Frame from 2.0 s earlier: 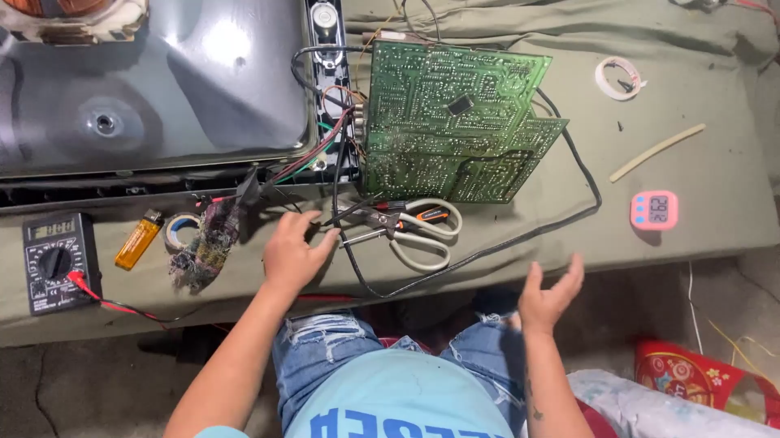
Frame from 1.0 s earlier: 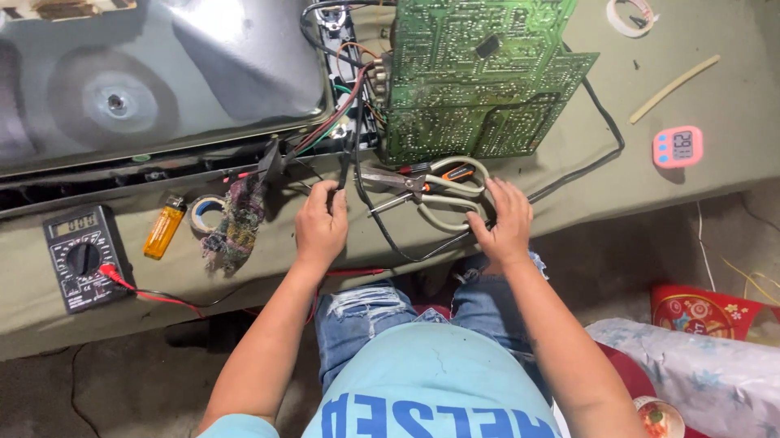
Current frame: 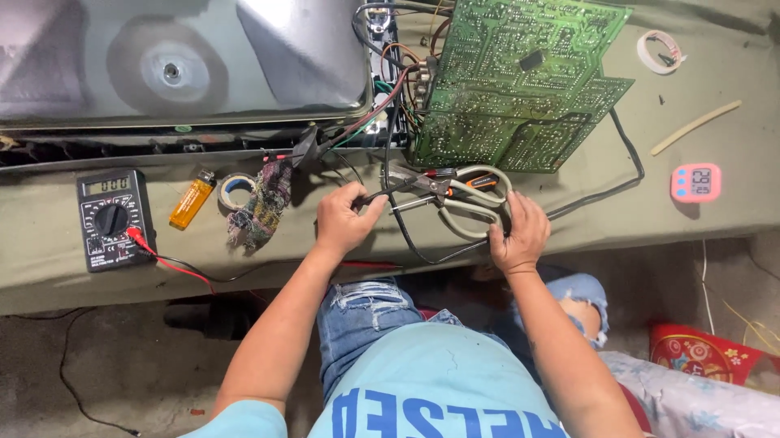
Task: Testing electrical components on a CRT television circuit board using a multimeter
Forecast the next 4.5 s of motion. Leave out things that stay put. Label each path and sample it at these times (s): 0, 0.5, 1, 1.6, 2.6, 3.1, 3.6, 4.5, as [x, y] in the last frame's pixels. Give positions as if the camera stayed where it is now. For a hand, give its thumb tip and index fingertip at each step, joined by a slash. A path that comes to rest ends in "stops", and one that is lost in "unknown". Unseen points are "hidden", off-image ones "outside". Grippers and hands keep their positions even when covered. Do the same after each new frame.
black multimeter probe: [378, 196] [402, 215] [415, 222] [380, 222] [493, 199] [492, 195] [482, 204] [438, 221]
pink digital timer: [696, 183] [696, 183] [696, 183] [696, 183] [696, 183] [696, 183] [696, 183] [713, 182]
left hand: [386, 199]/[366, 205] [406, 223]/[393, 220] [414, 226]/[409, 220] [386, 223]/[386, 215] [671, 113]/[684, 56] unknown
right hand: [490, 226]/[509, 193] [492, 230]/[509, 194] [493, 236]/[510, 199] [482, 234]/[532, 203] [475, 196]/[484, 189] [467, 205]/[470, 183] [470, 212]/[479, 175] [740, 175]/[742, 178]

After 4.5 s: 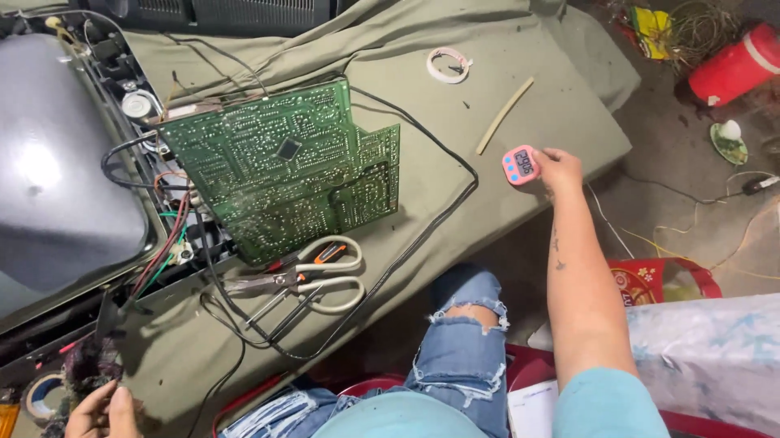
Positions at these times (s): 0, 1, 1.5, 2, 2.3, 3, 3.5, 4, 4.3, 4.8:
red multimeter probe: [250, 395] [250, 395] [250, 395] [250, 395] [250, 395] [250, 395] [250, 395] [250, 395] [250, 395] [219, 416]
pink digital timer: [522, 164] [615, 309] [577, 393] [562, 401] [560, 399] hidden hidden hidden hidden hidden
right hand: [534, 153]/[541, 151] [629, 309]/[633, 307] [587, 394]/[596, 387] [571, 403]/[574, 395] [568, 393]/[578, 391] [311, 296]/[310, 290] [321, 233]/[323, 227] [302, 322]/[294, 301] [311, 313]/[305, 301] [323, 322]/[320, 314]

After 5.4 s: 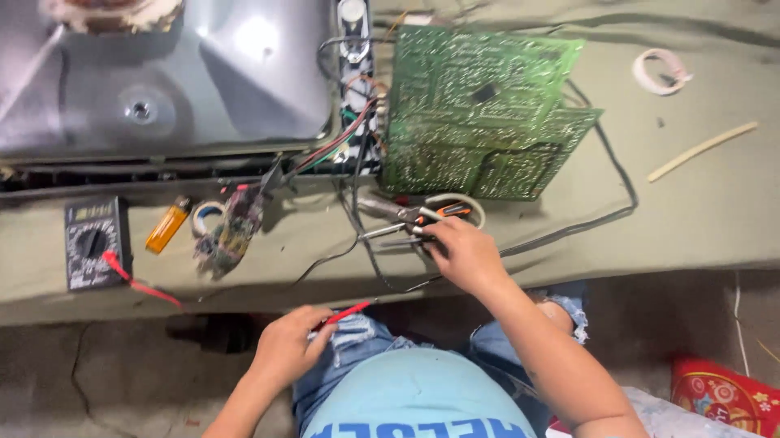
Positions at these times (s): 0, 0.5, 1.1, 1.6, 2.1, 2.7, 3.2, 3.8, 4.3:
black multimeter probe: [403, 243] [405, 256] [404, 251] [397, 261] [342, 213] [363, 176] [362, 208] [388, 231] [437, 222]
red multimeter probe: [345, 314] [459, 259] [524, 227] [500, 212] [519, 238] [489, 212] [477, 220] [481, 237] [496, 205]
left hand: [333, 327]/[332, 317] [439, 300]/[440, 284] [409, 246]/[408, 232] [398, 272]/[394, 254] [361, 211]/[366, 198] [384, 183]/[382, 180] [355, 232]/[347, 218] [386, 239]/[378, 242] [439, 271]/[440, 257]
right hand: [432, 247]/[425, 231] [429, 285]/[428, 268] [516, 221]/[506, 202] [478, 209]/[484, 193] [502, 233]/[501, 222] [467, 218]/[468, 201] [457, 219]/[458, 208] [426, 244]/[449, 219] [464, 211]/[462, 202]

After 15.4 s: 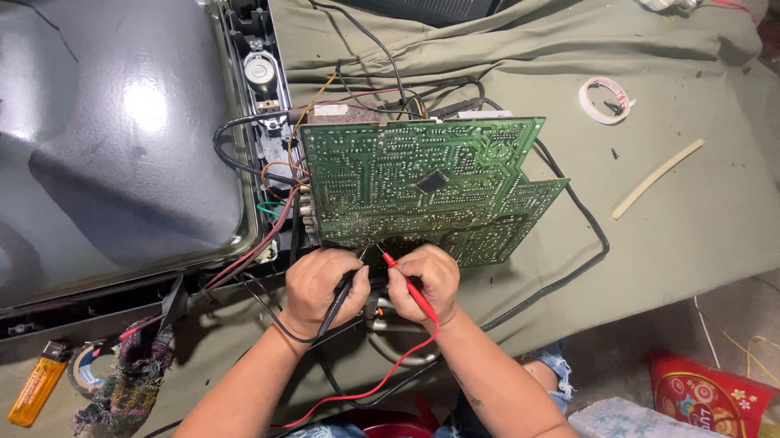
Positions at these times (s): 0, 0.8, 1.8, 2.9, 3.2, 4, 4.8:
black multimeter probe: [340, 296] [345, 296] [360, 295] [370, 298] [371, 301] [379, 300] [378, 301]
red multimeter probe: [411, 286] [419, 286] [439, 293] stops
left hand: [366, 266]/[362, 267] [370, 272]/[367, 267] [383, 277]/[386, 268] [395, 276]/[394, 272] [394, 279]/[396, 274] [401, 283]/[402, 274] [399, 283]/[402, 272]
right hand: [390, 269]/[397, 276] [402, 269]/[406, 276] [417, 268]/[428, 284] [419, 287]/[420, 280] [422, 285]/[421, 280] [425, 284]/[424, 281] [428, 279]/[429, 281]

